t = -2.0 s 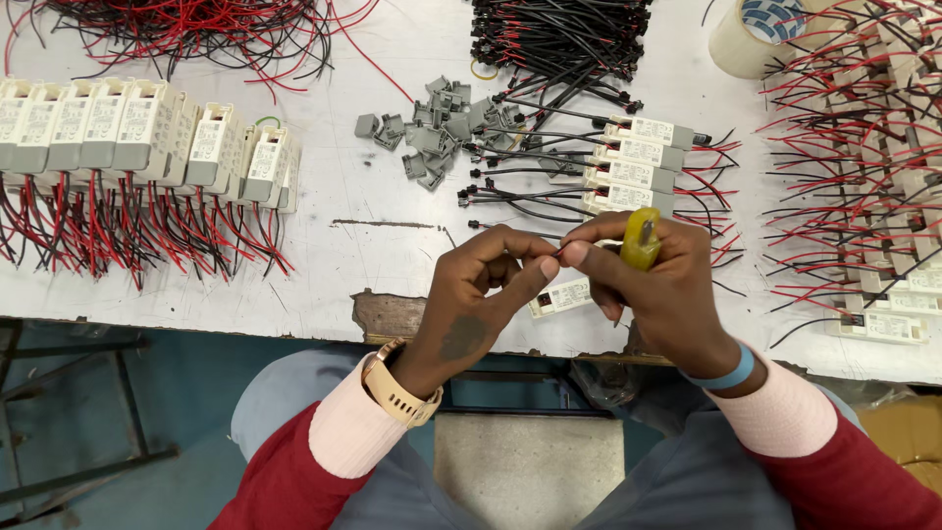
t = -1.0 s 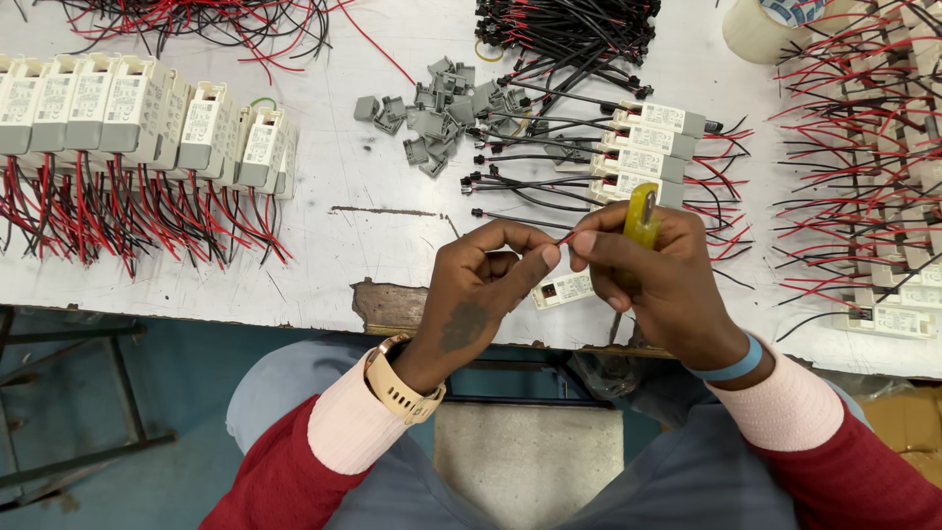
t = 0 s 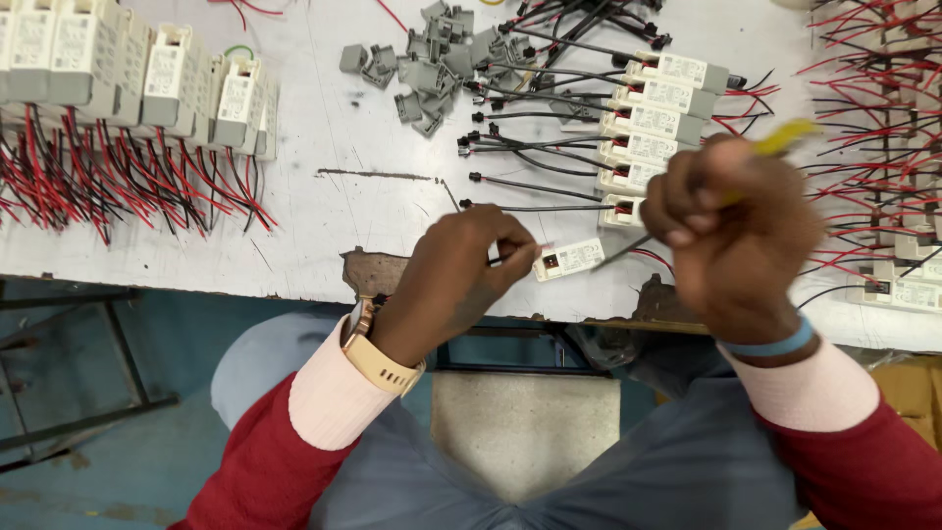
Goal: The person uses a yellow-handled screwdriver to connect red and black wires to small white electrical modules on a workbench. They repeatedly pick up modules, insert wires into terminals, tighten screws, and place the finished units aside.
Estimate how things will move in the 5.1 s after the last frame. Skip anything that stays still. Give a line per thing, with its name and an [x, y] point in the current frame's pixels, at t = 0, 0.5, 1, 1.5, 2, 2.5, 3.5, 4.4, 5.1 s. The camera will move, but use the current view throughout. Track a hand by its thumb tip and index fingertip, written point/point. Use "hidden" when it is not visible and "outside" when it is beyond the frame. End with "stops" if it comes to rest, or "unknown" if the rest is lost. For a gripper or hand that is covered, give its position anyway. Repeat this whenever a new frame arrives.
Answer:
yellow-handled screwdriver: [721, 183] [676, 217] [649, 222] [637, 226] [609, 228] [626, 216] [598, 287] [769, 87] hidden
white module with grey end: [574, 259] [574, 259] [574, 259] [574, 259] [574, 259] [574, 259] [549, 267] [696, 66] [692, 66]
white module with grey end: [235, 102] [235, 102] [235, 102] [235, 102] [235, 102] [235, 102] [235, 102] [236, 93] [280, 107]
black connector cable: [493, 261] hidden hidden hidden hidden hidden [435, 245] [593, 42] [589, 39]
left hand: [537, 253]/[528, 252] [528, 269]/[514, 274] [528, 269]/[501, 288] [532, 270]/[509, 282] [531, 268]/[510, 278] [537, 270]/[518, 276] [509, 258]/[493, 259] [274, 122]/[246, 95] [330, 127]/[298, 55]
right hand: [738, 161]/[716, 216] [674, 205]/[668, 258] [639, 220]/[653, 266] [625, 230]/[641, 265] [586, 241]/[618, 265] [607, 225]/[634, 255] [562, 300]/[556, 259] [708, 97]/[732, 46] outside/[825, 510]

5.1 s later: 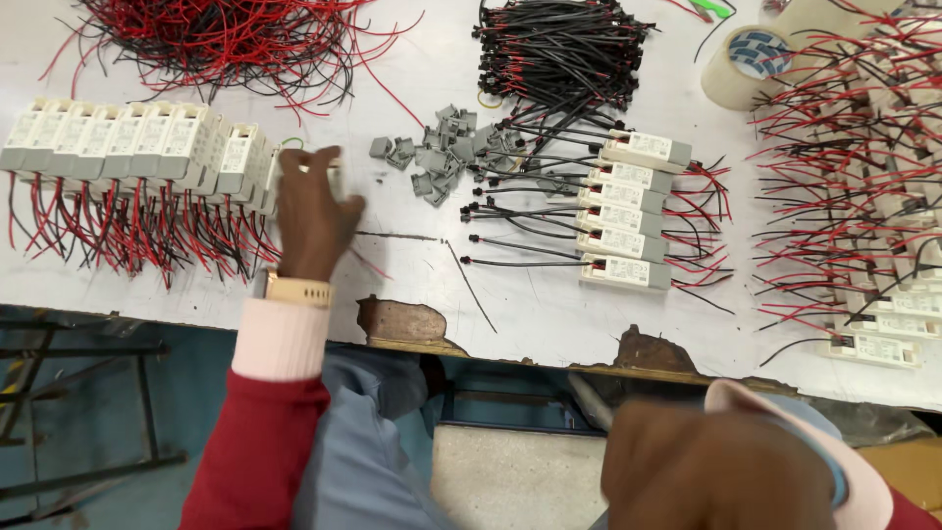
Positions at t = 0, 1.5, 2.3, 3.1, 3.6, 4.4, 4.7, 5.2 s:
yellow-handled screwdriver: hidden [610, 40] [615, 69] [608, 149] [604, 256] [596, 263] [611, 257] [620, 255]
white module with grey end: [321, 180] [517, 302] [533, 311] stops
black connector cable: hidden hidden hidden [539, 114] [473, 248] [491, 267] [472, 277] [428, 316]
left hand: [354, 199]/[336, 147] [539, 317]/[502, 293] [540, 316]/[509, 286] [472, 218]/[479, 182] [499, 236]/[520, 230] [527, 259]/[535, 263] [516, 269]/[521, 265] [502, 309]/[494, 313]
right hand: [742, 463]/[718, 445] [587, 60]/[584, 50] [586, 84]/[584, 69] [564, 164]/[556, 159] [559, 249]/[546, 245] [559, 256]/[556, 260] [578, 249]/[572, 262] [640, 229]/[621, 286]

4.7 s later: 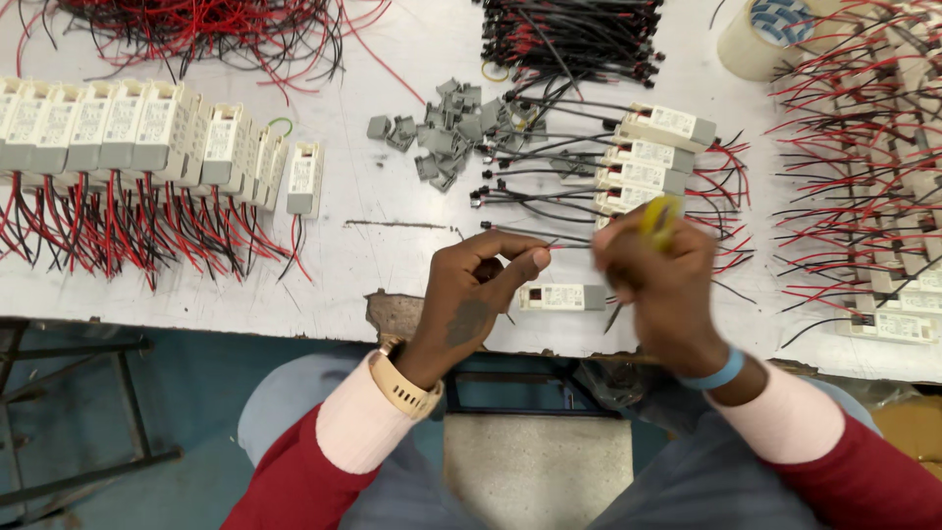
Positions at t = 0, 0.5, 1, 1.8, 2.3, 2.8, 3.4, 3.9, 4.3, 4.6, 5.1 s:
yellow-handled screwdriver: [649, 243] [669, 244] [629, 252] [617, 252] [616, 252] [620, 244] [631, 250] [630, 254] [612, 256] [635, 220] [652, 267]
white module with grey end: [562, 297] [562, 297] [562, 297] [562, 297] [562, 297] [562, 297] [562, 297] [562, 297] [562, 297] [562, 297] [596, 256]
black connector cable: [493, 266] [441, 305] [443, 301] [450, 304] [451, 303] [454, 296] [451, 292] [450, 292] [449, 288] [444, 293] [514, 240]
left hand: [544, 258]/[547, 252] [522, 297]/[513, 300] [521, 298]/[507, 305] [526, 301]/[516, 300] [526, 301]/[513, 299] [518, 302]/[511, 304] [516, 302]/[509, 304] [520, 302]/[513, 301] [519, 299]/[512, 298] [513, 305]/[515, 298] [347, 203]/[314, 174]
right hand: [612, 233]/[604, 248] [697, 215]/[666, 278] [627, 237]/[626, 291] [607, 241]/[610, 285] [606, 238]/[613, 283] [616, 226]/[615, 270] [623, 236]/[620, 278] [621, 243]/[619, 284] [598, 245]/[605, 282] [585, 226]/[592, 267] [609, 283]/[623, 245]

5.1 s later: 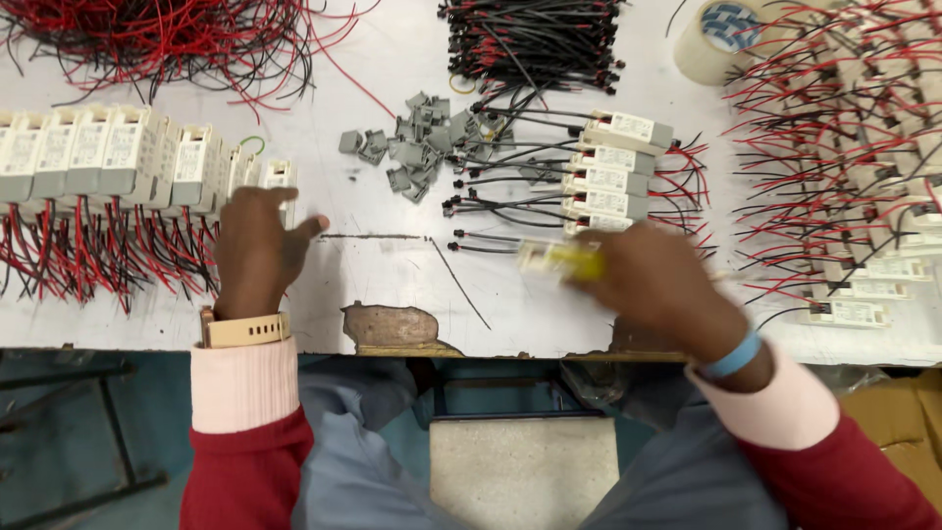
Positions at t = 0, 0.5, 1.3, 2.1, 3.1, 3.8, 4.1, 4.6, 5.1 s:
yellow-handled screwdriver: [611, 266] [670, 160] [550, 58] [553, 24] [544, 28] [581, 59] [594, 48] [670, 57] [667, 76]
white module with grey end: [559, 259] [628, 125] hidden hidden hidden [616, 103] [616, 103] [628, 97] [618, 87]
white module with grey end: [280, 188] [275, 193] [295, 197] [301, 191] stops
black connector cable: [483, 249] [531, 113] hidden hidden hidden hidden [530, 100] stops
left hand: [322, 221]/[289, 195] [307, 218]/[272, 193] [333, 226]/[296, 190] [344, 224]/[310, 199] [350, 214]/[312, 199] [352, 213]/[312, 197] [352, 214]/[311, 195] stops
right hand: [573, 284]/[584, 248] [625, 164]/[642, 135] [517, 99]/[519, 61] [519, 49]/[526, 27] [501, 60]/[523, 24] [559, 97]/[556, 68] [551, 85]/[571, 52] [642, 89]/[633, 48] [628, 115]/[645, 71]

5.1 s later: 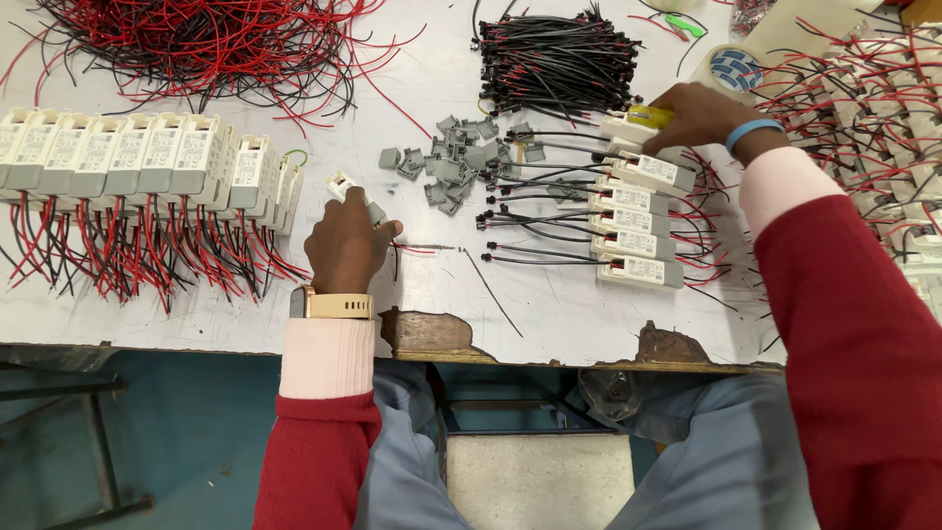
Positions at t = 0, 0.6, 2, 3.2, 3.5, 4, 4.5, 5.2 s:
yellow-handled screwdriver: [680, 122] [689, 128] [681, 134] [578, 111] [574, 116] [560, 89] [596, 92] [677, 130]
white module with grey end: [639, 130] [642, 131] [640, 159] [629, 161] [629, 161] [629, 161] [629, 161] [646, 160]
right hand: [647, 154]/[659, 118] [648, 164]/[663, 140] [631, 158]/[643, 131] [545, 130]/[550, 116] [532, 137]/[558, 129] [533, 109]/[527, 81] [569, 109]/[566, 107] [630, 140]/[653, 140]

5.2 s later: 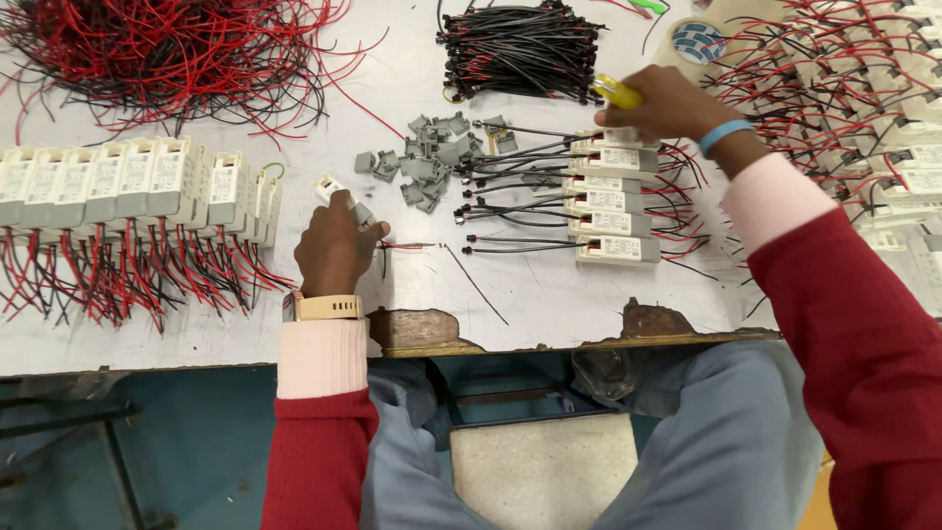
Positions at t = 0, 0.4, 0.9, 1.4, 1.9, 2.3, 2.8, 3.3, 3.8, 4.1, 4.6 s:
yellow-handled screwdriver: [645, 106] [659, 118] [648, 98] [571, 106] [542, 117] [537, 129] [539, 126] [530, 117] [542, 131] [540, 131] [537, 105]
right hand: [599, 121]/[623, 119] [617, 137]/[646, 127] [595, 121]/[626, 102] [548, 138]/[545, 122] [516, 149]/[530, 145] [531, 162]/[522, 140] [531, 153]/[534, 147] [520, 148]/[524, 144] [535, 159]/[548, 151] [535, 164]/[550, 163] [522, 144]/[517, 133]

